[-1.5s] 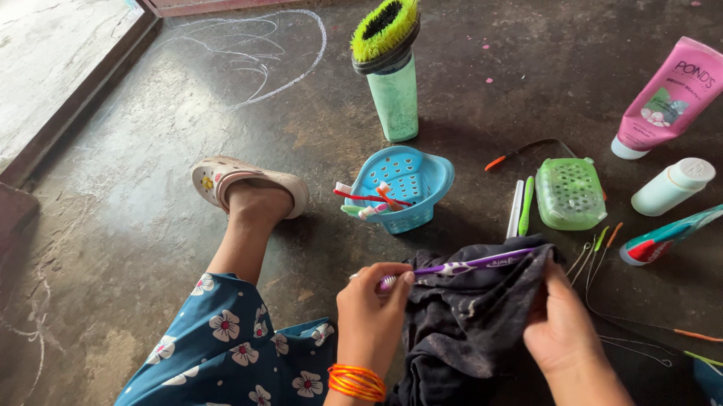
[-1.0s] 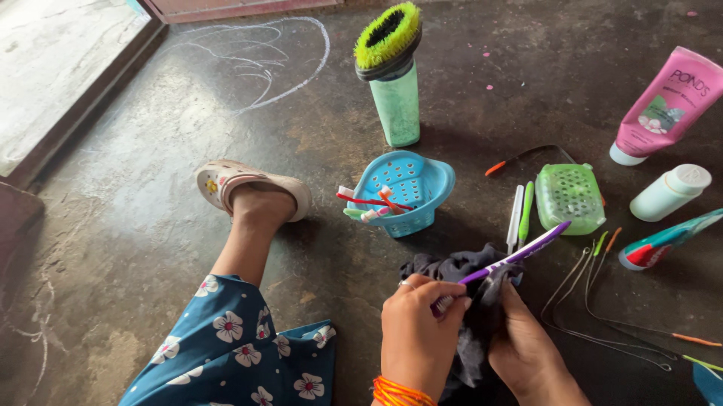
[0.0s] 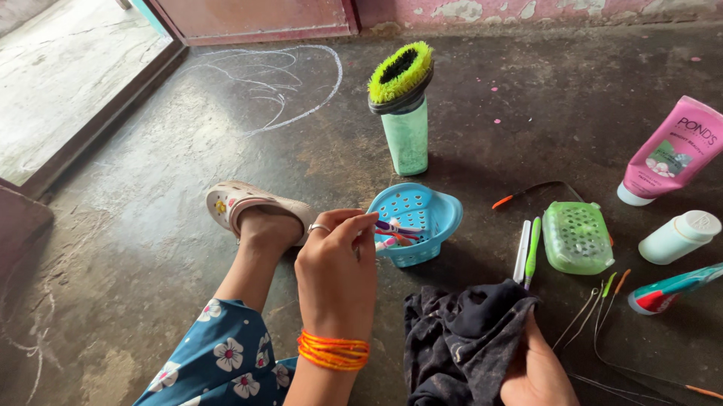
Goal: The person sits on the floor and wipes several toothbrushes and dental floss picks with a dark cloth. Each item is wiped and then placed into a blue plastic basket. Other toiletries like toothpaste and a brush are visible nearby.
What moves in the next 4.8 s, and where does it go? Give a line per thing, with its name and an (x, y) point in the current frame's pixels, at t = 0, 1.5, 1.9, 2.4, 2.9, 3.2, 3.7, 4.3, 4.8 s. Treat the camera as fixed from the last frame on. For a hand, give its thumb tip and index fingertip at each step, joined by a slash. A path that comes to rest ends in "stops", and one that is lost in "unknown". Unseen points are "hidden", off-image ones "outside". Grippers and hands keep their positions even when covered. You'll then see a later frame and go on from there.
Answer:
white toothbrush: (522, 255) (522, 255) (522, 255) (506, 274) (508, 292) (494, 295) (503, 308) (496, 324) (479, 352)
dark cloth: (465, 342) (438, 332) (437, 327) (484, 352) (464, 339) (465, 345) (465, 341) (473, 347) (475, 352)
left hand: (369, 224)/(373, 216) (522, 303)/(515, 304) (526, 310)/(512, 296) (490, 298)/(481, 297) (461, 343)/(457, 334) (453, 350)/(451, 343) (474, 369)/(468, 356) (469, 381)/(458, 361) outside/(443, 383)
right hand: (530, 306)/(498, 298) (499, 330)/(474, 322) (498, 332)/(474, 324) (504, 352)/(483, 335) (479, 341)/(467, 335) (477, 343)/(465, 335) (503, 332)/(494, 323) (526, 307)/(515, 303) (544, 305)/(534, 300)

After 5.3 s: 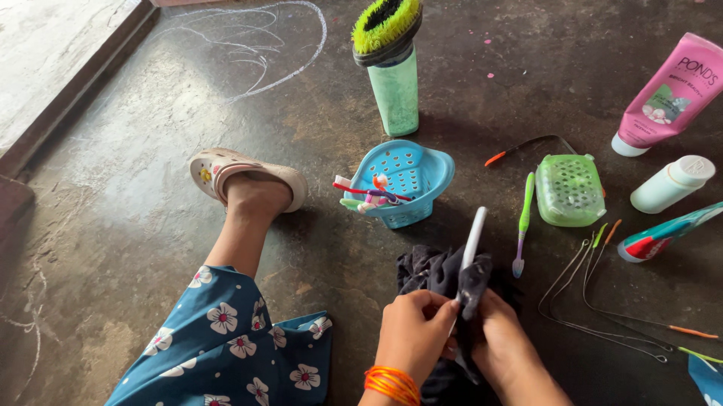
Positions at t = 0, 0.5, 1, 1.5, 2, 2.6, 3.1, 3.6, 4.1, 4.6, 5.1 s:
white toothbrush: (465, 268) (482, 309) (467, 273) (437, 275) (443, 243) (485, 261) (464, 282) (465, 277) (432, 264) (374, 168) (382, 173)
dark cloth: (452, 302) (466, 298) (456, 304) (460, 320) (456, 326) (462, 315) (464, 317) (455, 321) (458, 319) (447, 295) (444, 296)
left hand: (453, 305)/(454, 313) (462, 344)/(459, 352) (454, 304)/(442, 305) (455, 266)/(435, 262) (466, 236)/(447, 245) (463, 298)/(435, 279) (435, 313)/(419, 308) (431, 301)/(421, 297) (406, 256)/(396, 250) (374, 150)/(361, 136) (385, 153)/(373, 142)
right hand: (476, 290)/(464, 291) (527, 245)/(505, 243) (477, 280)/(464, 279) (443, 305)/(432, 300) (447, 310)/(437, 304) (488, 279)/(486, 255) (521, 260)/(515, 250) (495, 271)/(489, 267) (510, 266)/(491, 255) (485, 280)/(474, 268) (482, 284)/(473, 276)

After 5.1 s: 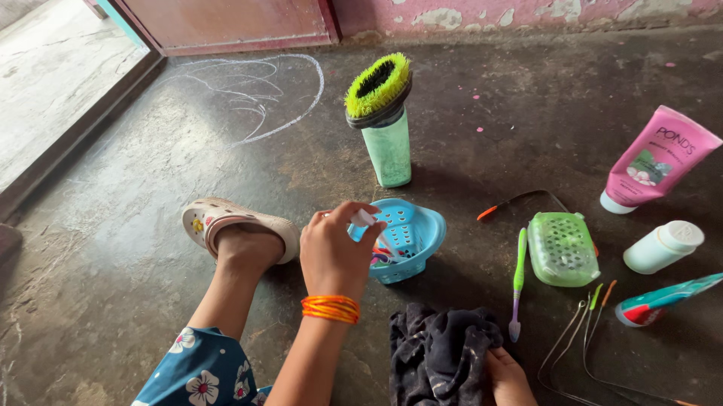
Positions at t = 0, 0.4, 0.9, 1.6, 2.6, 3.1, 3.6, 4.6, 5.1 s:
white toothbrush: (378, 233) (367, 228) (344, 229) (355, 256) stops
green and lilac toothbrush: (519, 283) (519, 283) (519, 283) (519, 283) (480, 331) (515, 348) (479, 313) (474, 366) (461, 375)
dark cloth: (443, 355) (441, 355) (443, 360) (424, 351) (465, 363) (460, 361) (464, 374) stops
left hand: (382, 223)/(369, 212) (360, 210)/(350, 201) (352, 212)/(350, 202) (546, 331)/(532, 313) (461, 367)/(457, 355) (449, 391)/(460, 346) (460, 392)/(437, 350) outside/(439, 396) outside/(423, 402)
right hand: (482, 344)/(472, 333) (476, 344)/(466, 332) (483, 347)/(469, 337) (507, 361)/(489, 349) (474, 366)/(458, 358) (478, 375)/(461, 375) (481, 368)/(473, 357) (512, 349)/(501, 342) (532, 349)/(515, 343)

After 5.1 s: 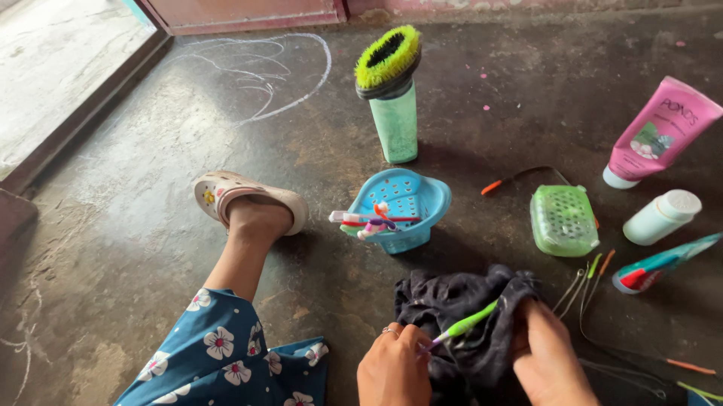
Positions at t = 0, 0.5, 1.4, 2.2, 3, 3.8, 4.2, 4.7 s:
green and lilac toothbrush: (460, 327) (470, 343) (483, 330) (482, 331) (470, 351) (478, 359) (478, 320) (490, 294)
dark cloth: (465, 327) (465, 331) (462, 317) (455, 319) (451, 328) (461, 324) (451, 317) (472, 333)
left hand: (423, 359)/(423, 344) (441, 380)/(442, 369) (461, 361)/(473, 371) (469, 362)/(478, 371) (461, 369)/(463, 374) (461, 380)/(453, 388) (461, 346)/(460, 355) (511, 264)/(497, 268)
right hand: (527, 303)/(512, 298) (533, 302)/(518, 297) (518, 290)/(501, 287) (517, 285)/(502, 284) (504, 294)/(478, 295) (519, 281)/(503, 275) (486, 296)/(466, 293) (480, 320)/(469, 300)

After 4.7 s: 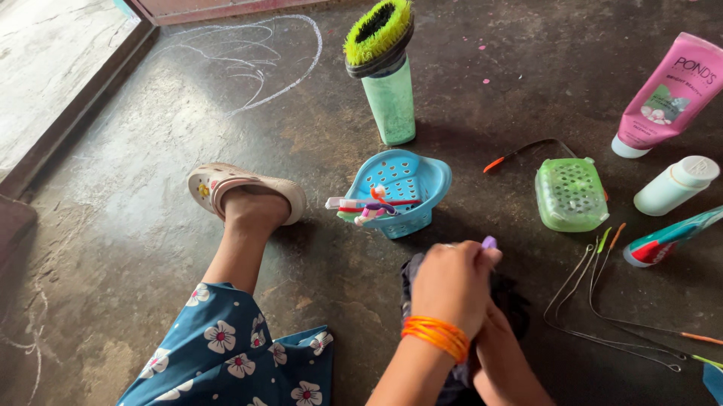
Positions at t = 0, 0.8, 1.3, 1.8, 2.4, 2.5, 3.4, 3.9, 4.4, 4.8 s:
green and lilac toothbrush: (479, 282) (473, 256) (482, 283) (483, 318) (482, 318) (486, 320) (460, 331) (466, 323) (477, 314) (470, 328)
dark cloth: (463, 321) (465, 315) (487, 322) (475, 307) (460, 301) (461, 302) (459, 309) (447, 307) (451, 306) (453, 309)
left hand: (497, 250)/(484, 256) (482, 258)/(487, 248) (471, 267)/(467, 266) (456, 344)/(455, 337) (477, 338)/(463, 331) (481, 338)/(467, 329) (443, 355)/(431, 348) (464, 341)/(451, 332) (472, 328)/(461, 326) (455, 343)/(449, 345)
right hand: (471, 308)/(460, 288) (481, 305)/(463, 304) (513, 294)/(491, 284) (546, 274)/(531, 269) (517, 292)/(496, 281) (517, 284)/(497, 273) (514, 278)/(492, 267) (488, 296)/(470, 292) (498, 290)/(481, 286) (500, 298)/(484, 292)

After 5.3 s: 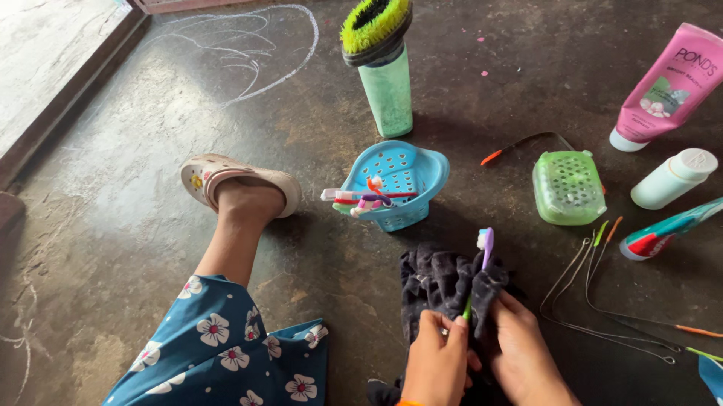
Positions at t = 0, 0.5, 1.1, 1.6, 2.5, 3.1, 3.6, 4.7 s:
green and lilac toothbrush: (469, 308) (469, 295) (471, 260) (444, 242) (439, 231) (446, 235) (349, 133) (382, 173)
dark cloth: (452, 297) (470, 317) (476, 320) (462, 327) (458, 328) (452, 332) (453, 290) (449, 285)
left hand: (458, 315)/(453, 328) (480, 251)/(464, 256) (476, 234)/(465, 226) (445, 221)/(437, 220) (443, 215)/(433, 214) (445, 229)/(448, 218) (341, 131)/(335, 110) (358, 156)/(354, 141)
right hand: (491, 294)/(479, 291) (478, 294)/(467, 286) (482, 299)/(471, 298) (465, 293)/(449, 290) (457, 304)/(450, 310) (469, 293)/(451, 291) (503, 265)/(488, 251) (491, 268)/(474, 261)

